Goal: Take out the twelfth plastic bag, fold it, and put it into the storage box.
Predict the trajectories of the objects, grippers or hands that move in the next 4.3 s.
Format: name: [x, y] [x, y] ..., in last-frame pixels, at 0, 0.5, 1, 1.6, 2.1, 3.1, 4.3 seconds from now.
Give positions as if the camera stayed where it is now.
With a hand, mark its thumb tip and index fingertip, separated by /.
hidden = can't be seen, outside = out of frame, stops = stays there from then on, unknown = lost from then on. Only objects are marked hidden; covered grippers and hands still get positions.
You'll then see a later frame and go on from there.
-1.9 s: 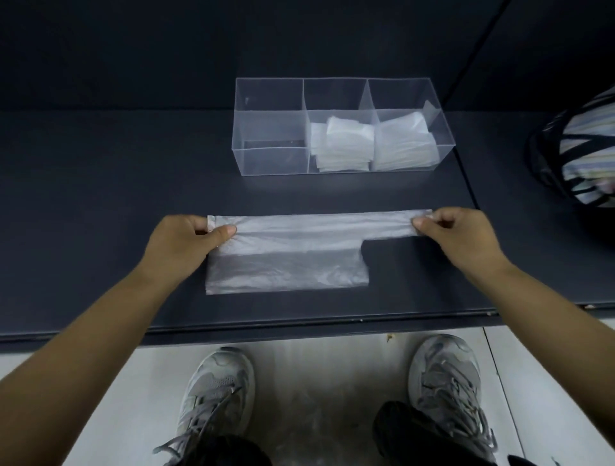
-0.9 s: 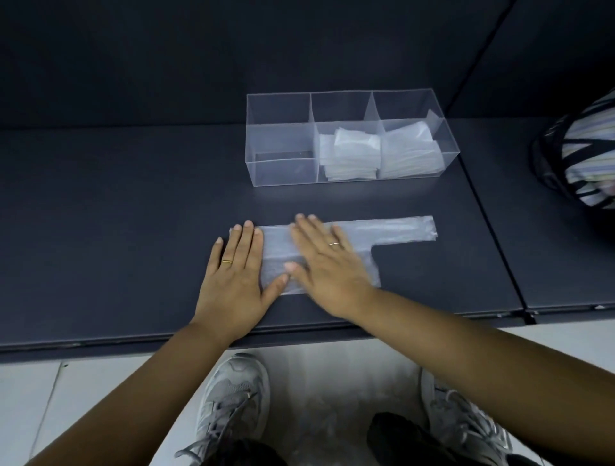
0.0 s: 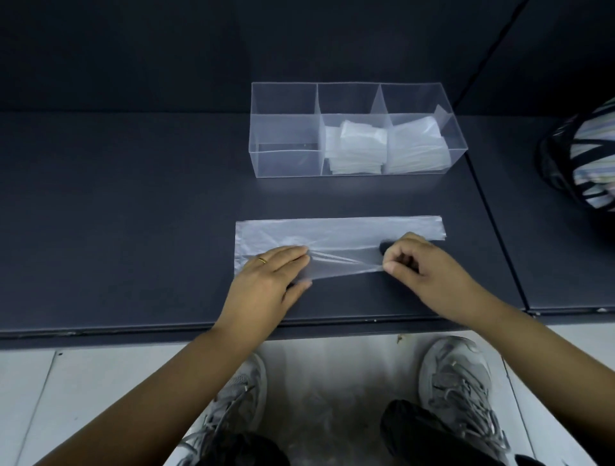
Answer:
translucent white plastic bag: [327, 245] [328, 237] [329, 236] [339, 234] [330, 235] [356, 245] [341, 256]
left hand: [307, 285]/[305, 258] [272, 249]/[276, 245] [273, 237]/[277, 219] [324, 275]/[312, 235] [326, 274]/[310, 236] [379, 244]/[398, 247] [328, 294]/[347, 276]
right hand: [383, 265]/[387, 271] [363, 243]/[363, 248] [364, 223]/[372, 236] [364, 262]/[375, 216] [424, 220]/[428, 217] [394, 298]/[377, 253] [374, 282]/[370, 275]

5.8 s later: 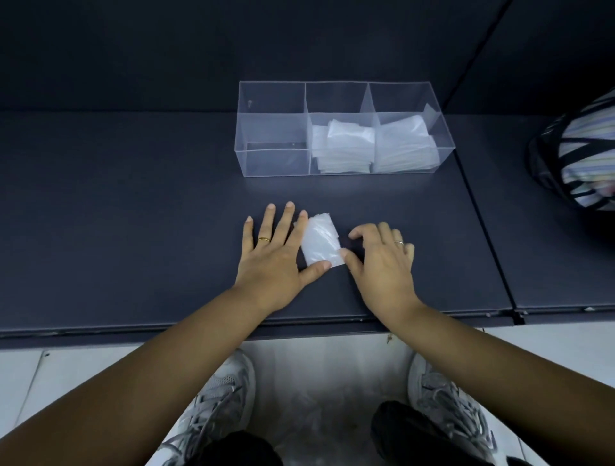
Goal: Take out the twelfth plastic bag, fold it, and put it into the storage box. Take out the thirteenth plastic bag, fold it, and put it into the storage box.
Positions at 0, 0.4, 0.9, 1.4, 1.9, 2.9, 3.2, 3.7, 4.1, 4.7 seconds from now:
translucent white plastic bag: [320, 240] [315, 241] [344, 241] [412, 122] [401, 140] [406, 136] stops
translucent white plastic bag: [315, 425] [315, 425] [315, 425] [315, 425] [315, 425] [305, 442] [361, 312] [362, 255] [367, 259] [382, 259]
left hand: [327, 259]/[302, 206] [332, 262]/[282, 216] [347, 240]/[343, 213] [312, 204]/[312, 203] [316, 245]/[295, 205] [288, 302]/[275, 256] [325, 296]/[324, 253] [284, 214]/[278, 210] [345, 284]/[308, 259] [298, 228]/[292, 243]
right hand: [346, 247]/[353, 234] [324, 240]/[334, 247] [346, 237]/[340, 205] [423, 117]/[432, 127] [405, 137]/[432, 115] [310, 411]/[321, 403] [356, 249]/[367, 262] [438, 219]/[437, 241] [358, 220]/[353, 187] [449, 195]/[469, 218]

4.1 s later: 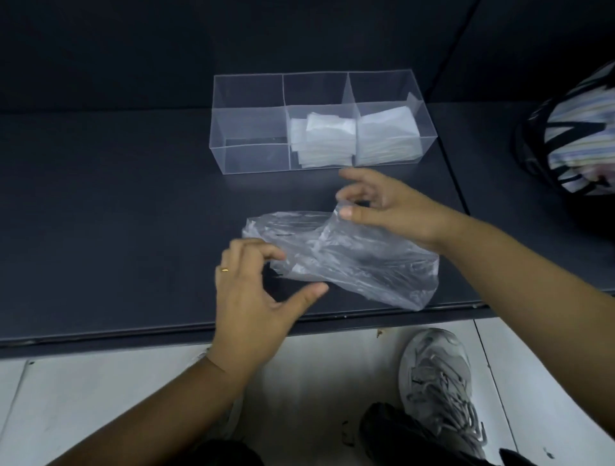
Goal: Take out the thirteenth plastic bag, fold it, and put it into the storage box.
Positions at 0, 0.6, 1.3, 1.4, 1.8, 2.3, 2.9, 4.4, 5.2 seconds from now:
translucent white plastic bag: [346, 255] [356, 254] [332, 305] [321, 310] [305, 270] [291, 266] [292, 249] [301, 248] [294, 240]
left hand: [323, 281]/[286, 256] [271, 225]/[267, 241] [260, 249]/[248, 249] [282, 221]/[283, 216] [253, 182]/[257, 187] [220, 197]/[227, 203] [206, 176]/[215, 201] [246, 315]/[237, 285] [267, 262]/[247, 224]
right hand: [338, 214]/[333, 181] [425, 185]/[449, 208] [376, 220]/[377, 229] [354, 227]/[357, 232] [379, 213]/[377, 214] [377, 239]/[375, 230] [441, 183]/[449, 171] [446, 263]/[444, 252] [257, 272]/[259, 226]

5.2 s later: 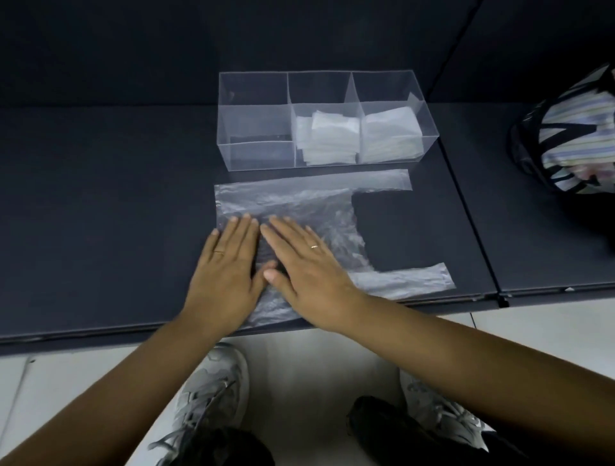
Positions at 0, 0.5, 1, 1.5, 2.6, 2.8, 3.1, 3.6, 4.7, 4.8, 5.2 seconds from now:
translucent white plastic bag: [303, 235] [301, 254] [281, 260] [294, 232] [274, 234] [280, 235] [280, 231] [276, 228] [290, 228] [291, 228] [301, 235]
left hand: [277, 257]/[254, 220] [260, 224]/[243, 186] [246, 339]/[258, 317] [228, 229]/[231, 206] [292, 283]/[274, 238] [278, 272]/[278, 252] [278, 264]/[286, 249] [185, 232]/[190, 236] [284, 266]/[264, 223] [284, 266]/[264, 223] [281, 256]/[270, 215]
right hand: [266, 267]/[267, 222] [337, 209]/[353, 177] [319, 316]/[318, 309] [374, 197]/[395, 210] [343, 255]/[345, 260] [349, 245]/[350, 249] [296, 286]/[285, 241] [327, 213]/[324, 224] [381, 211]/[387, 184] [389, 200]/[389, 189] [401, 235]/[403, 232]

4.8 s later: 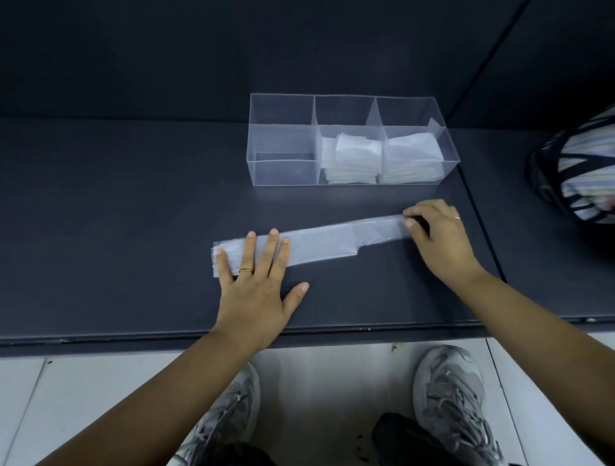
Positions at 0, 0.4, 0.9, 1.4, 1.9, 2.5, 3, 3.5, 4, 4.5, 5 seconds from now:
translucent white plastic bag: [309, 244] [320, 251] [338, 283] [307, 268] [307, 274] [306, 277] [312, 278] [308, 262] [309, 262] [308, 264] [311, 280]
left hand: [303, 281]/[284, 239] [301, 272]/[291, 231] [385, 305]/[403, 286] [296, 242]/[307, 247] [258, 235]/[249, 234] [314, 319]/[314, 310] [306, 308]/[319, 287] [294, 259]/[303, 260] [312, 278]/[302, 237] [321, 280]/[282, 232] [324, 280]/[279, 234]
right hand: [407, 221]/[406, 210] [418, 256]/[420, 254] [455, 267]/[430, 272] [336, 286]/[339, 274] [342, 295]/[346, 284] [343, 298]/[347, 285] [350, 307]/[345, 271] [318, 266]/[320, 270] [311, 265]/[321, 249] [325, 259]/[331, 265] [321, 272]/[330, 255]

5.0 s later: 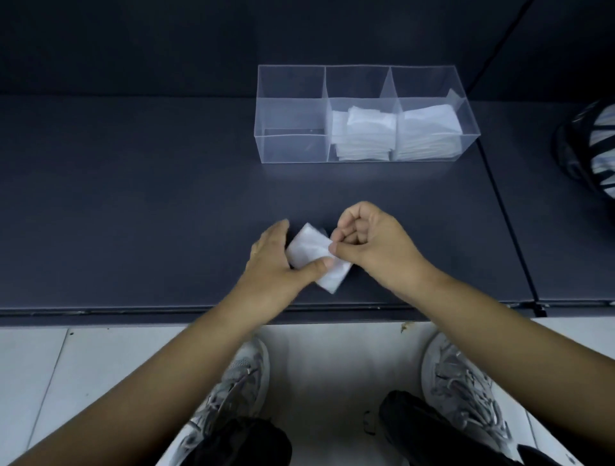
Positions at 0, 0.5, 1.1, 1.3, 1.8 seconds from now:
translucent white plastic bag: [319, 258] [360, 219] [429, 118] [423, 111] [423, 121]
left hand: [333, 257]/[288, 211] [362, 213]/[358, 188] [362, 169]/[345, 118] [361, 172]/[344, 120] [361, 175]/[346, 119]
right hand: [330, 250]/[339, 232] [383, 214]/[366, 218] [447, 113]/[458, 112] [442, 100]/[442, 96] [414, 131]/[403, 138]

